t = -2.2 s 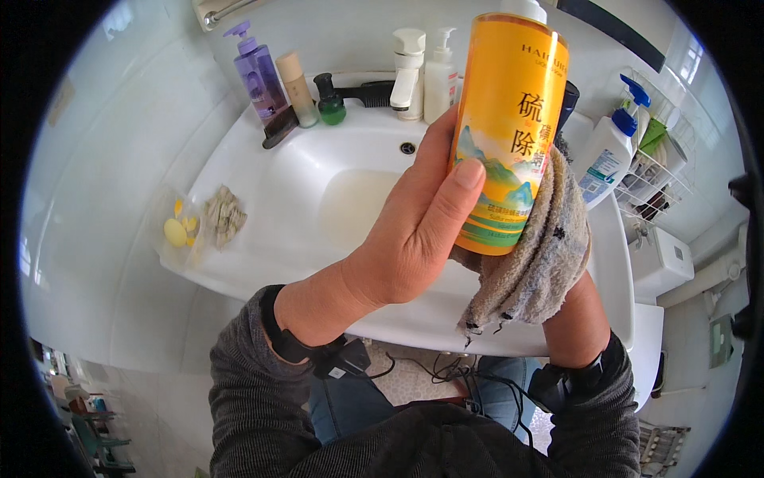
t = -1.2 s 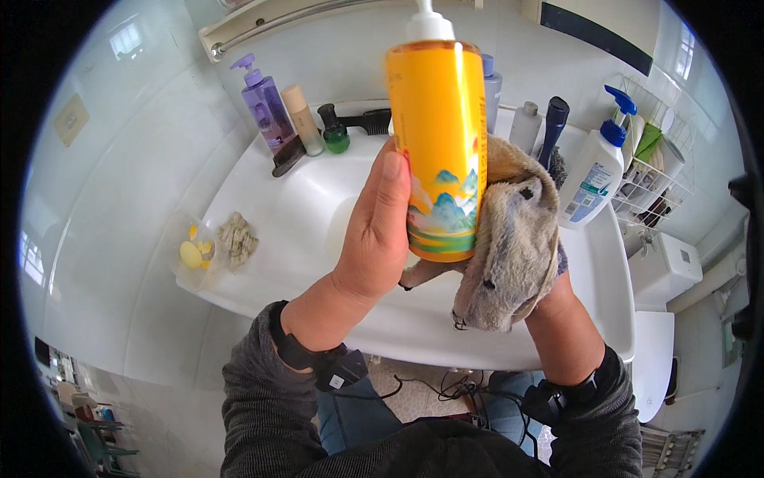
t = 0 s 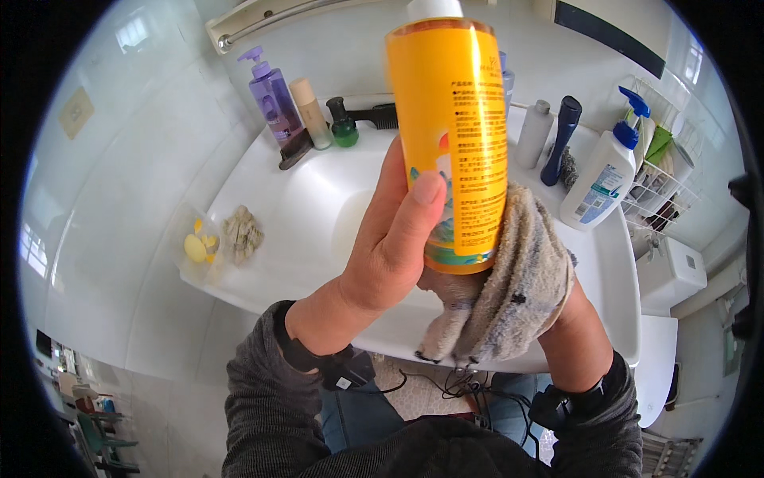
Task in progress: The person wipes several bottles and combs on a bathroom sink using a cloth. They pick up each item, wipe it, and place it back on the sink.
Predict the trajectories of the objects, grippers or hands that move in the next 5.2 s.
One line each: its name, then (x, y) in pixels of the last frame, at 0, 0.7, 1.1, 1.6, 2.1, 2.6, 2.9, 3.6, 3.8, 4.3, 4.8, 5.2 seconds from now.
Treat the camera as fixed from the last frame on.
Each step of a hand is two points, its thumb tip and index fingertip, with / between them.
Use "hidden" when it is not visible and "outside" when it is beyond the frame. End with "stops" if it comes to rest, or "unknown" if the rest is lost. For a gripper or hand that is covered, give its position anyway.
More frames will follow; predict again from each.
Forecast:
orange pump bottle: (454, 143) (443, 141) (446, 141) (447, 138) (470, 140) (469, 141) (453, 146) (453, 154) (459, 157) (469, 167) (465, 168) (477, 173)
beige wiping cloth: (513, 287) (512, 285) (513, 287) (508, 286) (513, 277) (506, 263) (502, 260) (508, 265) (508, 273) (515, 270) (509, 273) (505, 263)
left hand: (430, 172)/(448, 122) (425, 168)/(459, 123) (429, 166)/(456, 122) (440, 172)/(454, 117) (455, 181)/(460, 125) (439, 159)/(446, 122) (459, 177)/(448, 127) (408, 156)/(468, 139) (405, 153)/(455, 137) (424, 160)/(457, 130) (412, 153)/(457, 142) (454, 208)/(452, 153)
right hand: (449, 267)/(436, 209) (461, 242)/(444, 218) (469, 238)/(446, 214) (472, 233)/(448, 207) (469, 235)/(449, 206) (481, 218)/(451, 201) (488, 214)/(466, 193) (483, 206)/(447, 201) (448, 273)/(433, 227) (445, 272)/(439, 224) (458, 236)/(437, 213) (466, 232)/(448, 204)

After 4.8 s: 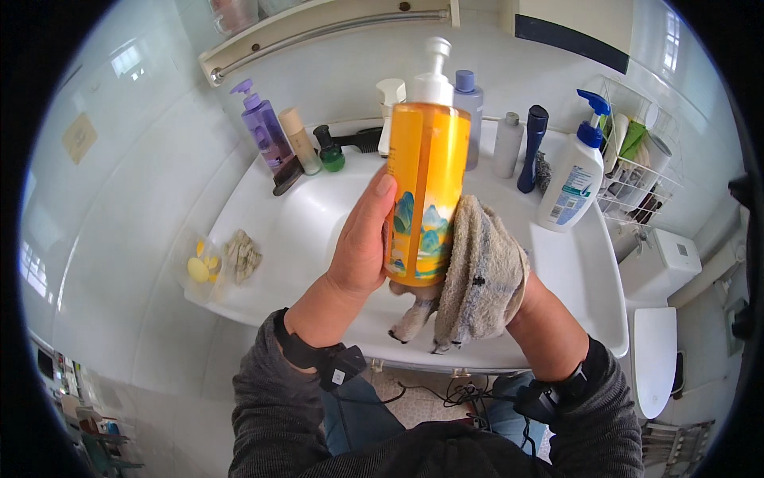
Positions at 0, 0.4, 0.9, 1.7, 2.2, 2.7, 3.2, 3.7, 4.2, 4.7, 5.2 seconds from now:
orange pump bottle: (425, 186) (434, 189) (378, 148) (590, 225) (583, 224) stops
purple pump bottle: (267, 133) (267, 133) (267, 133) (267, 133) (267, 133) (267, 133) (267, 133) (262, 130) (223, 122) (440, 120) (438, 130)
beige wiping cloth: (480, 275) (478, 266) (476, 253) (463, 359) (491, 339) (488, 294) (481, 280) (476, 276) (476, 257) (483, 257) (474, 255)
left hand: (384, 177)/(426, 162) (421, 221)/(422, 172) (374, 172)/(359, 121) (574, 256)/(573, 195) (506, 248)/(511, 205) (311, 160)/(292, 133) (281, 136)/(242, 134) (283, 131)/(254, 130) (237, 101)/(224, 105) (454, 135)/(425, 98) (466, 209)/(429, 104)
right hand: (429, 245)/(413, 227) (437, 241)/(423, 218) (454, 228)/(438, 217) (464, 348)/(433, 327) (481, 328)/(460, 304) (473, 249)/(468, 261) (476, 224)/(481, 244) (488, 221)/(469, 249) (444, 232)/(427, 231) (475, 180)/(442, 183) (438, 206)/(427, 201)

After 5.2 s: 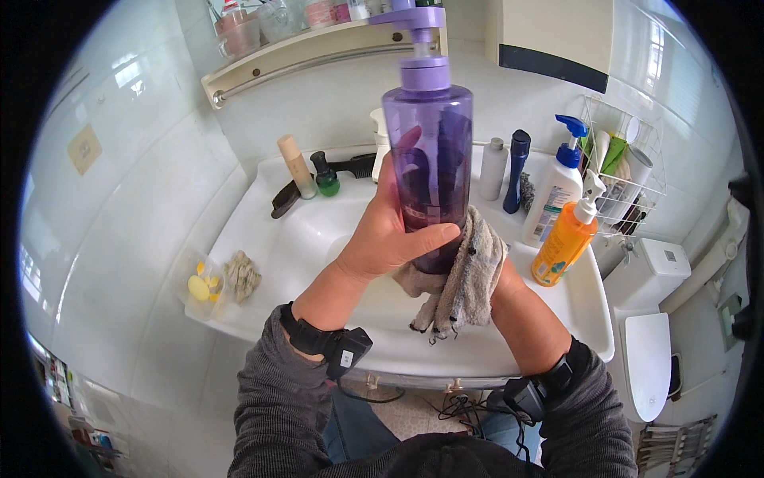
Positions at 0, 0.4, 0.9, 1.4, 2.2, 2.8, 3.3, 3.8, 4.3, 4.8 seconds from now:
purple pump bottle: (430, 167) (421, 176) (449, 168) (430, 173) (428, 170) stops
left hand: (455, 234)/(420, 138) (458, 217)/(408, 140) (428, 196)/(431, 152) (395, 187)/(442, 175) (383, 189)/(436, 179) (383, 185)/(442, 185) (373, 181)/(442, 185) (369, 180)/(441, 187) (365, 178)/(440, 185) (378, 180)/(438, 185)
right hand: (429, 231)/(419, 227) (440, 228)/(428, 232) (441, 237)/(434, 225) (437, 245)/(432, 211) (421, 277)/(424, 227) (424, 287)/(432, 207) (430, 267)/(436, 204) (433, 255)/(433, 210) (421, 265)/(431, 208) (433, 244)/(424, 223)

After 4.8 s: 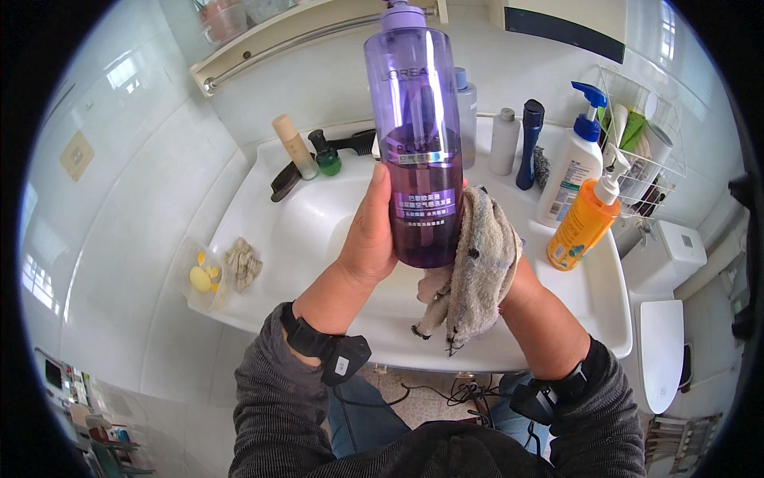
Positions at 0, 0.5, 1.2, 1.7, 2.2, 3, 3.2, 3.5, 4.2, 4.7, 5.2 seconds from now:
purple pump bottle: (418, 143) (439, 148) (431, 147) (423, 144) (411, 142) (400, 140) (420, 142) (443, 138) (465, 140) (475, 141) (513, 163)
beige wiping cloth: (480, 268) (477, 267) (473, 266) (472, 265) (470, 265) (468, 265) (472, 265) (486, 260) (493, 251) (494, 249) (533, 224)
left hand: (373, 157)/(443, 159) (414, 173)/(432, 142) (408, 167)/(430, 144) (396, 161)/(429, 146) (371, 156)/(428, 156) (364, 159)/(428, 154) (397, 177)/(419, 148) (448, 207)/(417, 140) (473, 219)/(438, 156) (476, 230)/(457, 173) (483, 240)/(452, 174)
right hand: (438, 225)/(429, 202) (437, 225)/(417, 217) (436, 225)/(422, 213) (431, 240)/(415, 227) (427, 252)/(416, 229) (431, 252)/(420, 223) (429, 239)/(418, 217) (440, 232)/(435, 203) (465, 189)/(443, 169) (454, 190)/(443, 164) (535, 169)/(517, 137)

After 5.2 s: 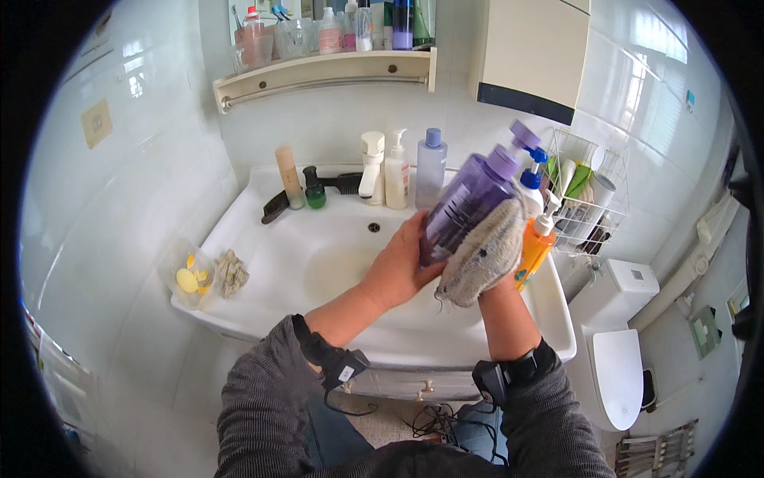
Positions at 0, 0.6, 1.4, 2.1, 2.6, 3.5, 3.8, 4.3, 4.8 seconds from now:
purple pump bottle: (470, 206) (451, 191) (486, 182) (466, 181) (403, 219) (413, 187) (405, 212) (366, 182) (542, 215)
beige wiping cloth: (485, 253) (463, 259) (522, 237) (475, 269) (449, 277) (427, 285) (427, 281) (417, 251) (394, 302)
left hand: (444, 265)/(422, 212) (443, 252)/(425, 194) (475, 243)/(446, 181) (443, 256)/(427, 183) (410, 185)/(410, 177) (399, 148)/(396, 129) (409, 187)/(398, 162) (355, 152)/(342, 126) (545, 213)/(532, 154)
right hand: (487, 210)/(476, 186) (467, 210)/(450, 196) (517, 193)/(502, 185) (485, 217)/(459, 205) (443, 228)/(410, 210) (408, 236)/(391, 227) (400, 240)/(383, 235) (388, 253)/(391, 233) (383, 263)/(378, 239)

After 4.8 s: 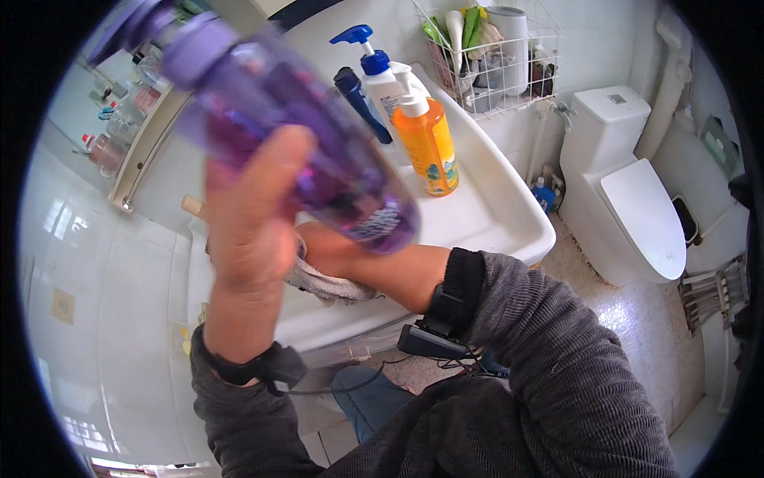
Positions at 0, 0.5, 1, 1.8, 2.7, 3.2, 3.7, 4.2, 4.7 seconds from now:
purple pump bottle: (298, 143) (448, 154) (461, 144) (455, 153) stops
beige wiping cloth: (320, 277) (278, 258) (310, 234) (315, 238) (307, 259) (321, 228) (350, 227) (375, 221) (365, 226)
left hand: (290, 143)/(265, 77) (485, 187)/(437, 102) (484, 172)/(420, 97) (464, 196)/(400, 104) (448, 214)/(395, 118) (404, 218)/(347, 140) (212, 233)/(200, 227) (227, 248)/(216, 236) (209, 255)/(200, 249)
right hand: (283, 253)/(274, 231) (280, 259)/(274, 246) (304, 241)/(298, 238) (300, 251)/(296, 248) (292, 269)/(291, 266) (318, 216)/(309, 211) (329, 191)/(320, 200) (363, 183)/(352, 188) (346, 191)/(339, 196)

